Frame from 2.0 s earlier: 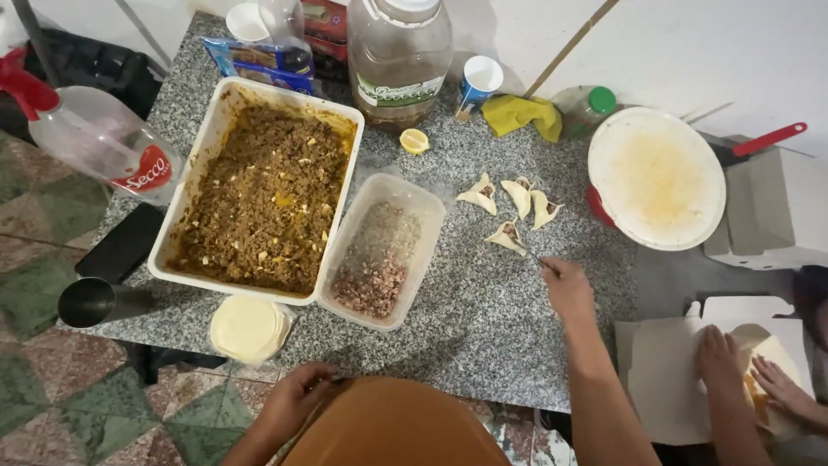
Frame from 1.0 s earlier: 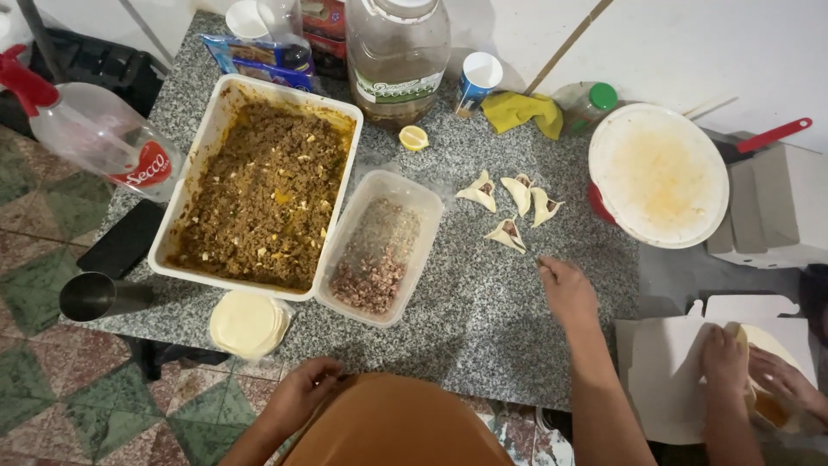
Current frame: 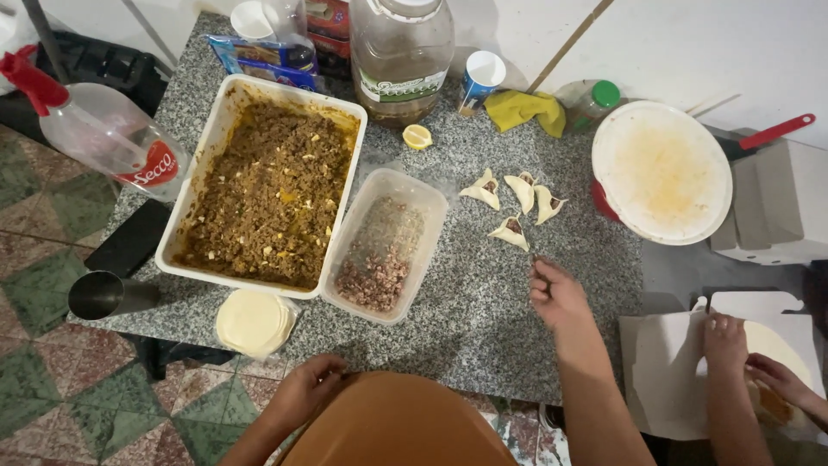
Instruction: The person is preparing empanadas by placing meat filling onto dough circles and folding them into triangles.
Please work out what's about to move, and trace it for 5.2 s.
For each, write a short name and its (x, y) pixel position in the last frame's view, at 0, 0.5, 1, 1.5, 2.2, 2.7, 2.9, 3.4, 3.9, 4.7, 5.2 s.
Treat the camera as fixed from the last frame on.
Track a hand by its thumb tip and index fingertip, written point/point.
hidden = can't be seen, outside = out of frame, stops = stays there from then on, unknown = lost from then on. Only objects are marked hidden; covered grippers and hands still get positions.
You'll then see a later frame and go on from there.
metal fork with wooden handle: (530, 254) (531, 253) (532, 249) (480, 258) (395, 291) (408, 302) stops
dough circle for an empanada: (251, 321) (251, 321) (251, 321) (251, 321) (251, 321) (252, 320) (256, 318) (254, 319) (254, 322) (505, 356) (572, 315)
left hand: (338, 375)/(345, 367) (335, 377)/(342, 370) (334, 376)/(343, 370) (303, 362)/(308, 351) (270, 355)/(270, 339) (255, 356)/(255, 346) (255, 349)/(257, 342) (264, 353)/(262, 329) (231, 318)/(219, 307) (504, 370)/(507, 377) (555, 294)/(539, 277)
right hand: (538, 267)/(536, 262) (536, 265)/(530, 261) (541, 258)/(539, 251) (506, 285)/(501, 267) (390, 298)/(399, 299) (435, 317)/(445, 293) (447, 337)/(454, 312) (451, 355)/(458, 330) (462, 363)/(462, 339) (503, 307)/(473, 316) (593, 315)/(598, 284)

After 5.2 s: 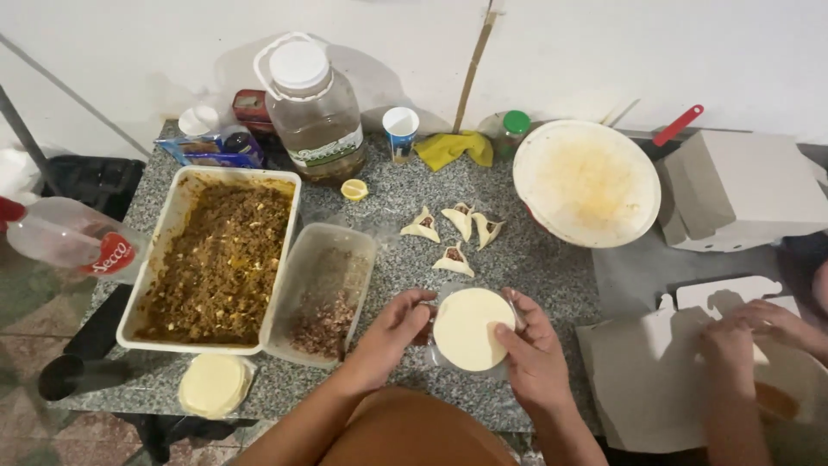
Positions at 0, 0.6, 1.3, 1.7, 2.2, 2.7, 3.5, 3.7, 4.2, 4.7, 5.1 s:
dough circle for an empanada: (474, 329) (499, 303) (517, 301) (541, 315) (534, 311) (447, 301) (319, 357) (302, 358) (268, 322) (228, 337) (229, 358)
clear plastic dough separator film: (446, 359) (475, 319) (458, 285) (396, 203) (384, 210) (374, 213) stops
left hand: (425, 309)/(436, 297) (502, 314)/(507, 311) (445, 275)/(450, 275) (386, 191)/(396, 183) (364, 218)/(380, 170) (422, 276)/(456, 276) (291, 372)/(316, 345) (271, 367)/(302, 337) (243, 324)/(271, 305) (174, 321)/(233, 288) (183, 334)/(241, 309)
right hand: (501, 326)/(510, 296) (524, 323)/(520, 285) (539, 311)/(526, 290) (559, 322)/(554, 303) (549, 314)/(544, 297) (473, 300)/(462, 276) (363, 209)/(352, 201) (347, 232)/(352, 208) (281, 306)/(290, 296) (248, 324)/(262, 301) (258, 336)/(272, 313)

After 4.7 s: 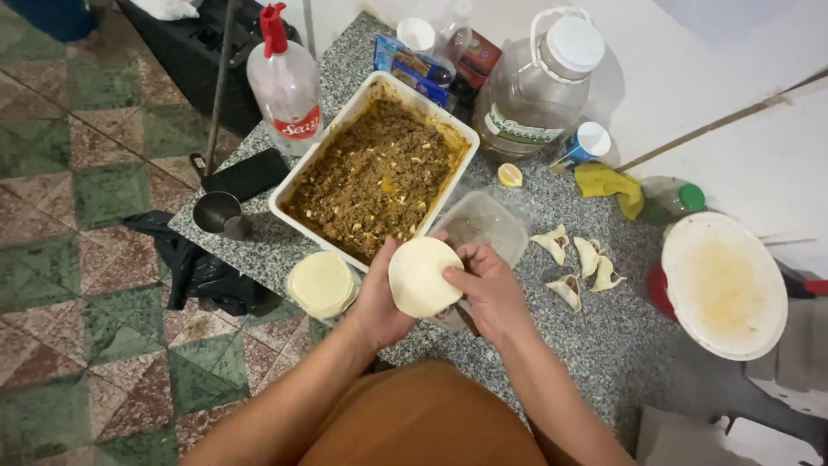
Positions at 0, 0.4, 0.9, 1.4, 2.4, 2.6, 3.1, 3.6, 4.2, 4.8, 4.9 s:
metal fork with wooden handle: (467, 321) (467, 321) (467, 321) (468, 271) (439, 310) (457, 313) (465, 273) (462, 275) (466, 288) (451, 298) (449, 298)
dough circle for an empanada: (426, 276) (421, 295) (359, 289) (374, 296) (373, 298) (371, 289) (455, 253) (448, 248) (436, 259) (365, 290) (362, 294)
left hand: (391, 237)/(444, 232) (389, 252)/(439, 254) (326, 267)/(368, 251) (351, 268)/(382, 262) (352, 267)/(382, 271) (348, 268)/(372, 264) (434, 225)/(470, 228) (422, 221)/(458, 221) (412, 229)/(455, 236) (336, 264)/(366, 261) (332, 269)/(362, 266)
right hand: (441, 272)/(456, 255) (450, 288)/(463, 272) (488, 330)/(488, 317) (482, 289)/(471, 279) (467, 326)/(453, 313) (483, 333)/(468, 314) (466, 323)/(471, 288) (476, 339)/(475, 301) (480, 330)/(477, 299) (459, 312)/(451, 301) (455, 310)/(447, 298)

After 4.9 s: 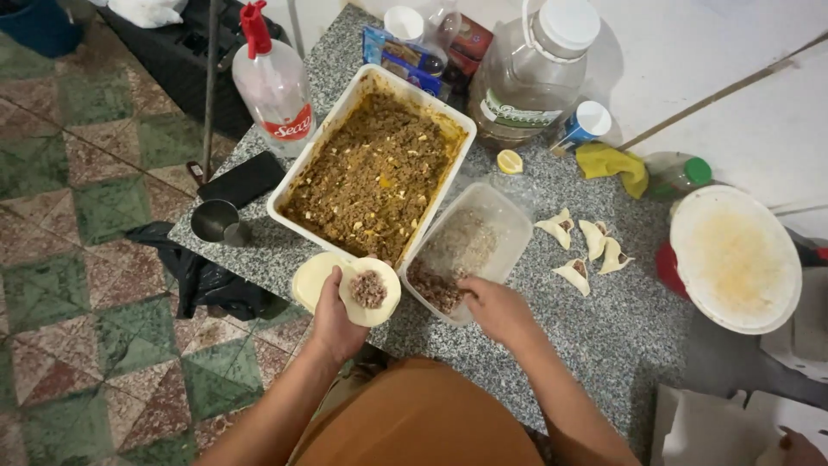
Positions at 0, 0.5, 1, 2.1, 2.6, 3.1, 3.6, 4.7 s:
metal fork with wooden handle: (457, 289) (445, 285) (447, 292) (448, 282) (454, 278) (479, 270) (447, 268) (453, 272)
dough circle for an empanada: (369, 290) (376, 294) (376, 294) (421, 254) (422, 254) (384, 246) (371, 267) (419, 244)
left hand: (336, 268)/(367, 262) (343, 267)/(377, 262) (345, 270)/(377, 263) (391, 223)/(431, 222) (396, 221)/(432, 222) (351, 215)/(394, 211) (338, 241)/(378, 234) (392, 212)/(429, 213)
right hand: (464, 300)/(455, 289) (453, 293)/(443, 284) (475, 303)/(465, 290) (474, 327)/(462, 300) (484, 309)/(471, 289) (510, 284)/(501, 276) (465, 274)/(460, 270) (482, 313)/(473, 292)

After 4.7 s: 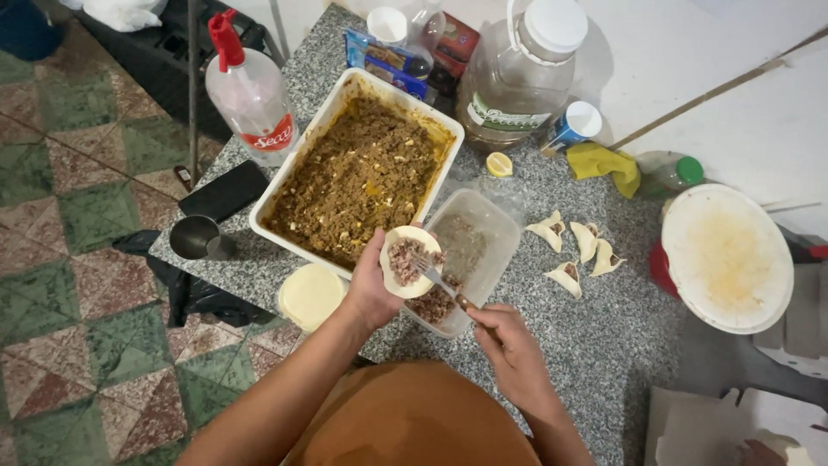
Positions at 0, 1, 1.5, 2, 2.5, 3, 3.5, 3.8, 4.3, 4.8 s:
metal fork with wooden handle: (446, 289) (463, 285) stops
dough circle for an empanada: (410, 261) (428, 275) (547, 328) (551, 358) (557, 367) (561, 360) (559, 358) (547, 358) (547, 365) (556, 371)
left hand: (382, 229)/(421, 229) (402, 242)/(439, 239) (565, 297)/(541, 289) (547, 343)/(551, 334) (570, 363)/(579, 354) (572, 379)/(568, 361) (558, 367)/(563, 351) (557, 382)/(558, 352) (549, 377)/(557, 348) (551, 367)/(574, 345)
right hand: (476, 332)/(466, 311) (489, 311)/(495, 294) (568, 332)/(561, 333) (568, 357)/(564, 357) (563, 364)/(560, 358) (560, 361)/(560, 359) (562, 361)/(563, 350) (552, 364)/(555, 356) (551, 380)/(558, 359) (548, 394)/(553, 384)

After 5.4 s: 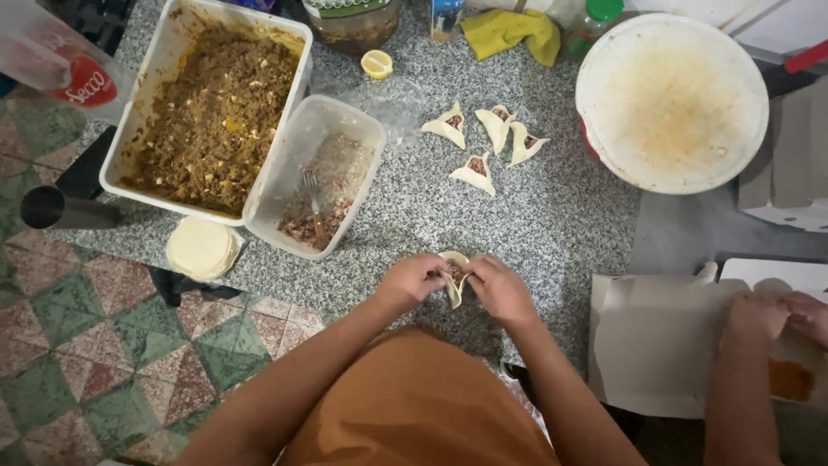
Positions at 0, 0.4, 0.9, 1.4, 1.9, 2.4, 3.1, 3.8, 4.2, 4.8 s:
left hand: (446, 280)/(448, 273) (443, 277)/(445, 273) (448, 281)/(451, 276) (444, 278)/(450, 267) (442, 274)/(443, 274) (445, 284)/(448, 277) (448, 276)/(454, 260) (454, 271)/(455, 271) (447, 272)/(457, 254) (440, 277)/(454, 255)
right hand: (469, 279)/(463, 270) (464, 279)/(465, 274) (465, 283)/(465, 274) (471, 281)/(472, 267) (472, 279)/(466, 272) (466, 289)/(462, 279) (464, 279)/(468, 270) (475, 274)/(473, 253) (453, 298)/(468, 306) (476, 275)/(475, 264)

